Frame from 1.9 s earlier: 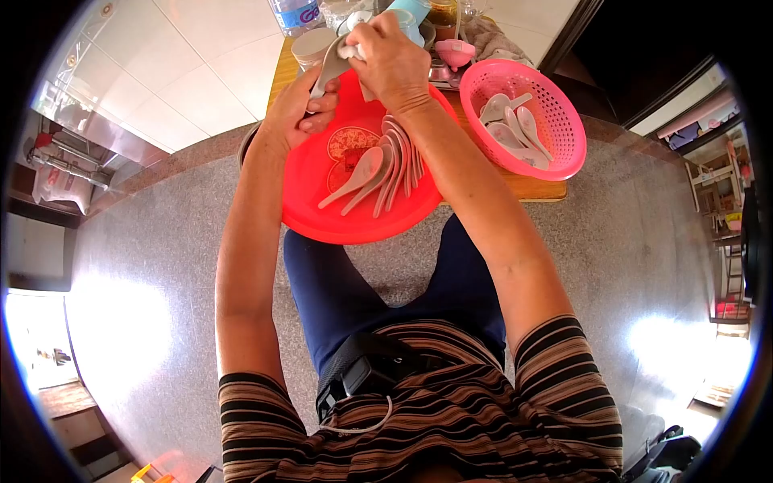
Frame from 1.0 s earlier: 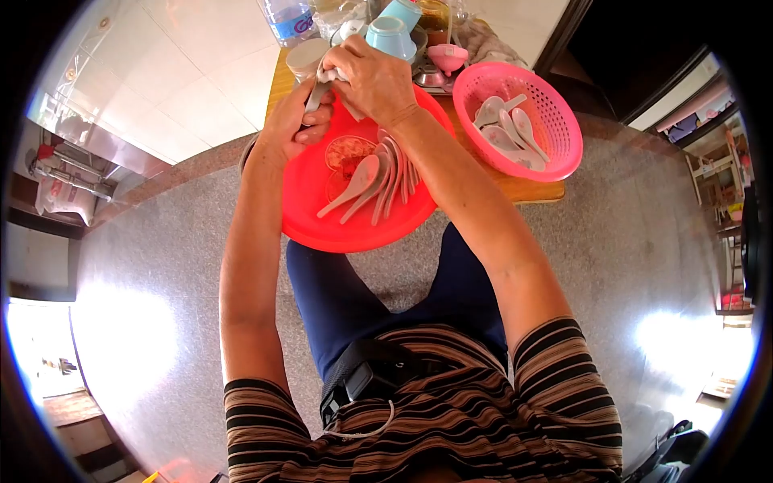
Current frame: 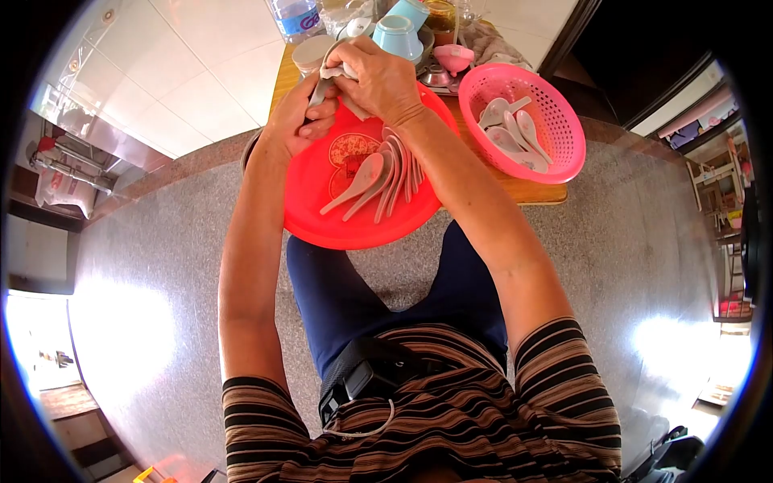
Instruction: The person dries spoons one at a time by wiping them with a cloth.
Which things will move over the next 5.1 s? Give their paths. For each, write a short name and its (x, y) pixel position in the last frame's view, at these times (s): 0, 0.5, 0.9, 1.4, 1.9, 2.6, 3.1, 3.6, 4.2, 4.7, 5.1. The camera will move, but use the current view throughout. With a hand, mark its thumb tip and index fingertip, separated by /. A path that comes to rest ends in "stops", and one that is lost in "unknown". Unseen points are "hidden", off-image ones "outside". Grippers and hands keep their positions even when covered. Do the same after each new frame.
white ceramic soup spoon: (322, 83) (322, 84) (321, 58) (345, 69) (347, 71) (338, 73) (334, 67) (340, 72) (341, 70) (339, 71) (332, 77)
white wiping cloth: (339, 75) (340, 77) (368, 55) (379, 65) (378, 70) (366, 74) (368, 74) (368, 72) (367, 71) (364, 74) (351, 68)
left hand: (320, 69)/(328, 93) (320, 69)/(328, 93) (312, 60)/(323, 79) (352, 79)/(356, 74) (352, 84)/(356, 78) (344, 79)/(351, 75) (337, 72)/(346, 71) (345, 79)/(352, 76) (345, 79)/(351, 71) (346, 83)/(342, 74) (343, 87)/(344, 87)
right hand: (334, 74)/(336, 65) (332, 76)/(335, 67) (359, 50)/(366, 38) (375, 39)/(378, 31) (369, 41)/(369, 40) (359, 51)/(362, 39) (363, 46)/(364, 38) (361, 50)/(362, 40) (360, 48)/(359, 49) (354, 58)/(366, 36) (346, 71)/(345, 53)

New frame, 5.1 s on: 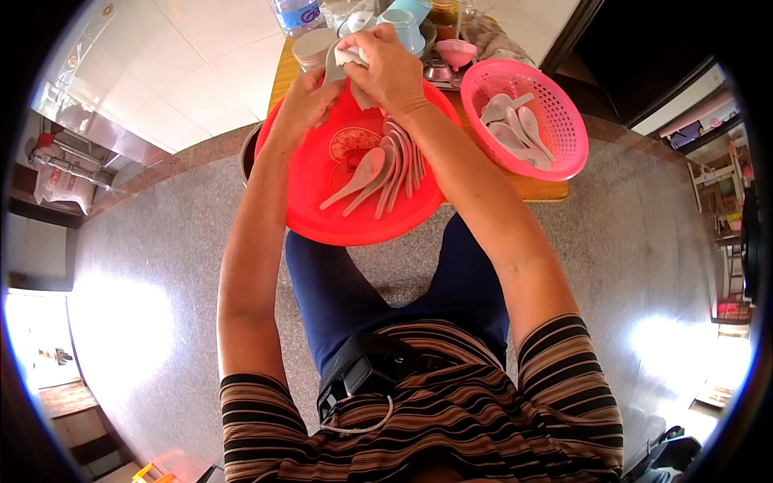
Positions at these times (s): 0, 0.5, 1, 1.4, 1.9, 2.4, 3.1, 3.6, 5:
right hand: (348, 64)/(347, 46) (356, 57)/(361, 42) (351, 62)/(354, 50) (346, 79)/(347, 66) (340, 76)/(342, 61) (339, 75)/(342, 60) (355, 62)/(359, 47) (354, 61)/(360, 47) (341, 75)/(341, 63)

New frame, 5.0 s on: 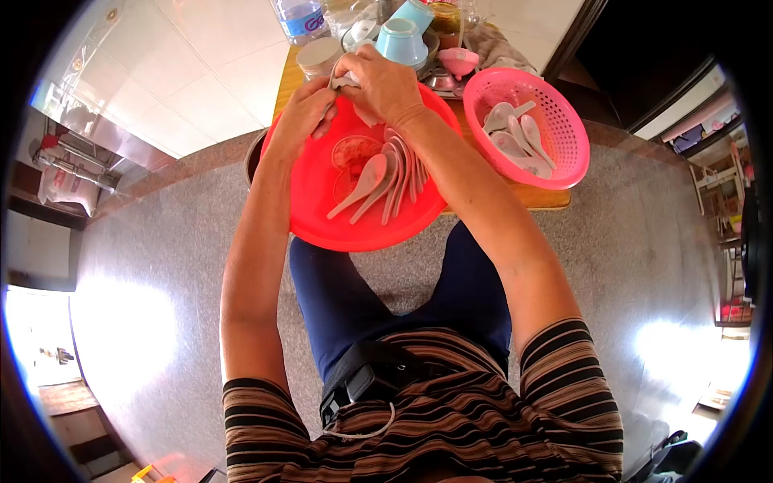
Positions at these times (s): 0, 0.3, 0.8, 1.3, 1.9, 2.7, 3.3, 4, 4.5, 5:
white ceramic soup spoon: (332, 82) (340, 85) (339, 84) (342, 122) (344, 113) (330, 123) (338, 120) (326, 86) (322, 100) (324, 98)
white wiping cloth: (348, 82) (355, 75) (357, 72) (376, 66) (379, 63) (378, 84) (372, 73) (371, 83) (344, 99) (342, 96)
left hand: (332, 92)/(346, 84) (335, 95)/(347, 88) (335, 94)/(347, 81) (336, 125)/(331, 121) (327, 117)/(326, 115) (314, 131)/(310, 129) (324, 133)/(322, 130) (316, 93)/(315, 89) (322, 102)/(332, 105) (321, 103)/(333, 102)
right hand: (343, 85)/(343, 73) (351, 77)/(353, 64) (350, 74)/(354, 63) (370, 45)/(382, 30) (375, 40)/(393, 23) (354, 70)/(350, 62) (362, 43)/(357, 41) (367, 54)/(372, 45) (335, 101)/(331, 89) (334, 100)/(334, 88)

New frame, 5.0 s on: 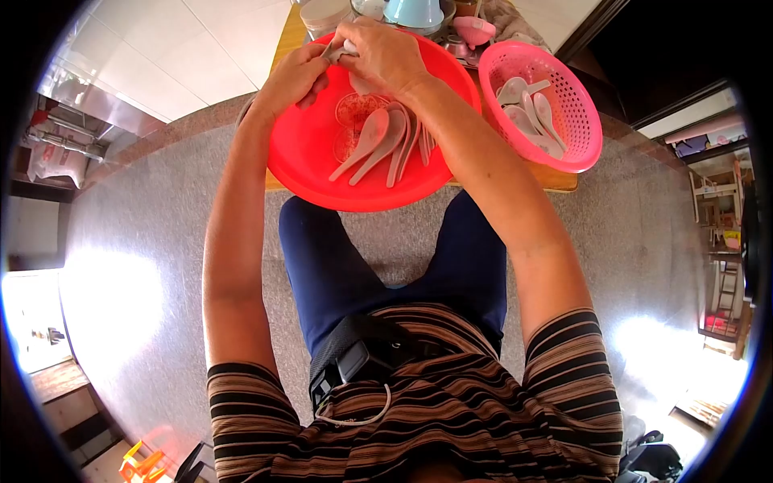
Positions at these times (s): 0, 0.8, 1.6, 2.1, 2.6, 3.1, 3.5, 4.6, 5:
white ceramic soup spoon: (329, 53) (335, 50) (327, 52) (318, 42) (314, 27) (336, 45) stops
white wiping cloth: (349, 52) (358, 35) (346, 53) (370, 31) (366, 40) (367, 48) (374, 41) (368, 45) (366, 45)
left hand: (325, 58)/(338, 58) (329, 59)/(341, 60) (327, 58)/(338, 61) (315, 50)/(322, 44) (305, 26)/(318, 49) (335, 50)/(341, 43) stops
right hand: (340, 56)/(341, 43) (359, 25)/(359, 20) (342, 57)/(340, 44) (363, 23)/(370, 14) (370, 9)/outside (358, 18)/(364, 10) (368, 16)/(362, 22) (359, 26)/(362, 16) (352, 24)/(358, 12)

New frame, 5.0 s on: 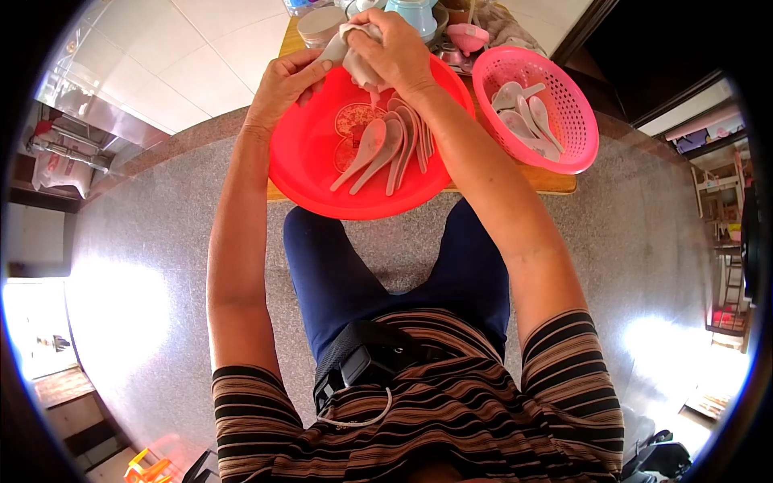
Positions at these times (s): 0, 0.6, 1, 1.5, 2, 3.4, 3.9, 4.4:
white ceramic soup spoon: (331, 54) (318, 59) (321, 54) (313, 48) (311, 38) (325, 68) (317, 78) (315, 75)
white wiping cloth: (361, 58) (351, 64) (353, 59) (366, 60) (364, 52) (347, 54) (339, 59) (340, 63)
left hand: (329, 61)/(334, 59) (325, 59)/(332, 54) (323, 57)/(329, 54) (306, 48)/(318, 47) (301, 39)/(322, 57) (320, 56)/(342, 85) (320, 59)/(336, 82) (314, 51)/(335, 82)
right hand: (347, 38)/(352, 25) (335, 53)/(336, 38) (341, 47)/(344, 34) (355, 28)/(359, 22) (352, 22)/(345, 15) (342, 54)/(342, 40) (331, 62)/(334, 46) (335, 59)/(335, 47)

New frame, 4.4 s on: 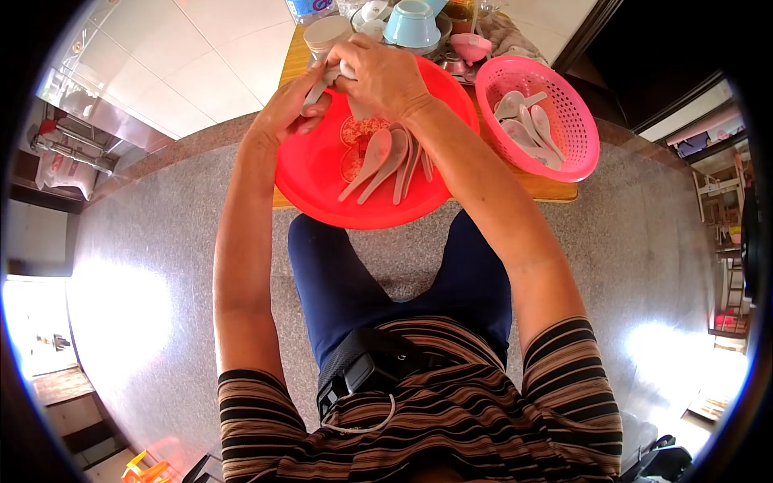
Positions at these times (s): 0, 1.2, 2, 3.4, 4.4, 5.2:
white ceramic soup spoon: (321, 85) (327, 66) (342, 50) (362, 100) (348, 88) (344, 64)
white wiping cloth: (345, 74) (365, 62) (370, 45) (386, 39) (396, 24) (361, 48)
left hand: (320, 61)/(341, 92) (338, 76)/(344, 64) (357, 55)/(362, 50) (361, 104)/(367, 94) (342, 92)/(326, 99) (347, 70)/(353, 77)
right hand: (341, 70)/(341, 57) (356, 47)/(355, 34) (370, 41)/(368, 20) (387, 15)/(384, 11) outside (363, 43)/(362, 30)

